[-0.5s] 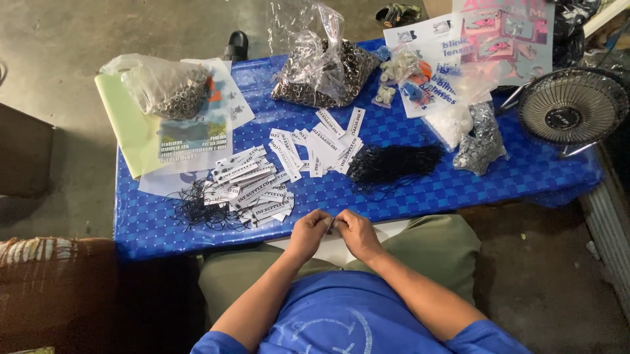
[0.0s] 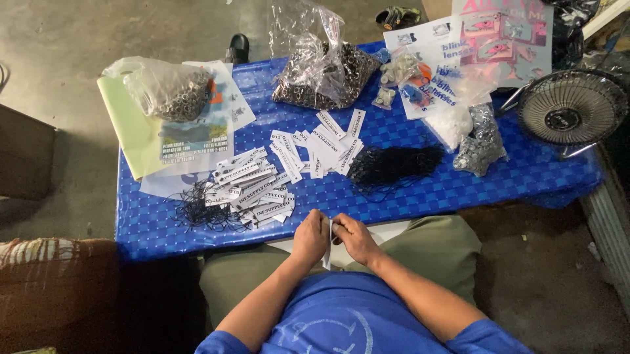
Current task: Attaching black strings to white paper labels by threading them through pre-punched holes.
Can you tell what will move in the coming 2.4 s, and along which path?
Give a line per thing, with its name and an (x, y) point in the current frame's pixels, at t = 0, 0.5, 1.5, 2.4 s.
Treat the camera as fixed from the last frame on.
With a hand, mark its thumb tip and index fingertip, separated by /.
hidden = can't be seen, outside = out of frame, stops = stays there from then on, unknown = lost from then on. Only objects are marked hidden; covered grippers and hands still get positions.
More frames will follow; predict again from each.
white printed paper label: (328, 244) (336, 233) (339, 217) (334, 226)
left hand: (326, 222)/(324, 222) (314, 217)/(318, 221) (322, 224)/(322, 224) (325, 232)/(320, 238)
right hand: (334, 226)/(328, 229) (333, 220)/(332, 215) (334, 226)/(339, 209) (329, 232)/(329, 218)

